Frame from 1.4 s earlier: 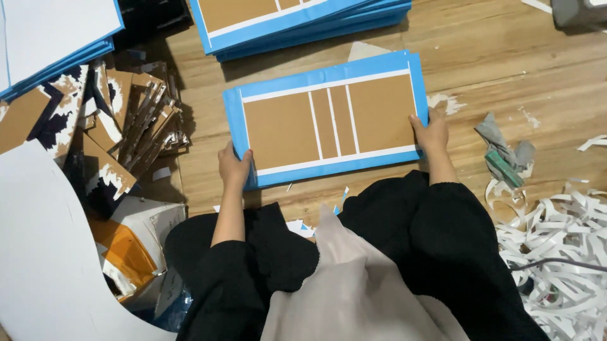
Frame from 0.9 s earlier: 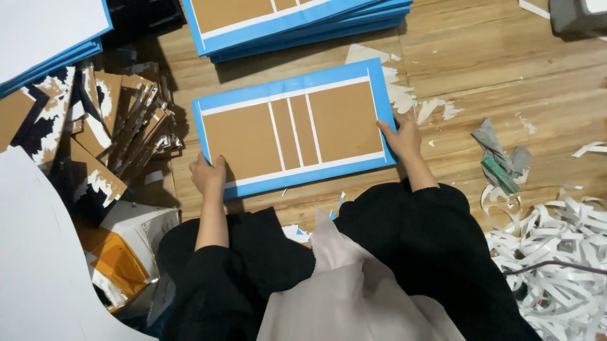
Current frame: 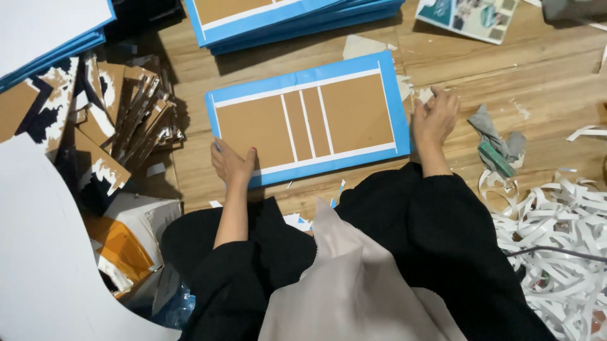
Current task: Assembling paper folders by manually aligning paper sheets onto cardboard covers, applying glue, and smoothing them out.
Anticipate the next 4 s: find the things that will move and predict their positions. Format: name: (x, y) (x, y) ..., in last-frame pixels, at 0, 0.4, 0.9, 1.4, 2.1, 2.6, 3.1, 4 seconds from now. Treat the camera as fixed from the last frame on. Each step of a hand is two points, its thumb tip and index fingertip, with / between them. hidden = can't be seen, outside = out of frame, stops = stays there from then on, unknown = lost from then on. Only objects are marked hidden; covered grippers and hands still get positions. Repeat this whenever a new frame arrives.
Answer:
printed photo sheet with white back: (467, 11) (467, 11) (467, 11) (448, 19) (462, 12) (463, 7) (469, 14) (393, 96)
left hand: (253, 150)/(217, 139) (253, 140)/(218, 129) (251, 135)/(214, 123) (251, 134)/(215, 123) (250, 136)/(213, 126) (251, 138)/(215, 125) (249, 137)/(212, 127) (310, 96)/(322, 107)
right hand: (415, 101)/(432, 89) (423, 52)/(430, 44) (422, 33)/(429, 26) (402, 33)/(409, 28) (426, 19)/(431, 11) (418, 33)/(436, 29) (436, 25)/(439, 32) (356, 154)/(355, 157)

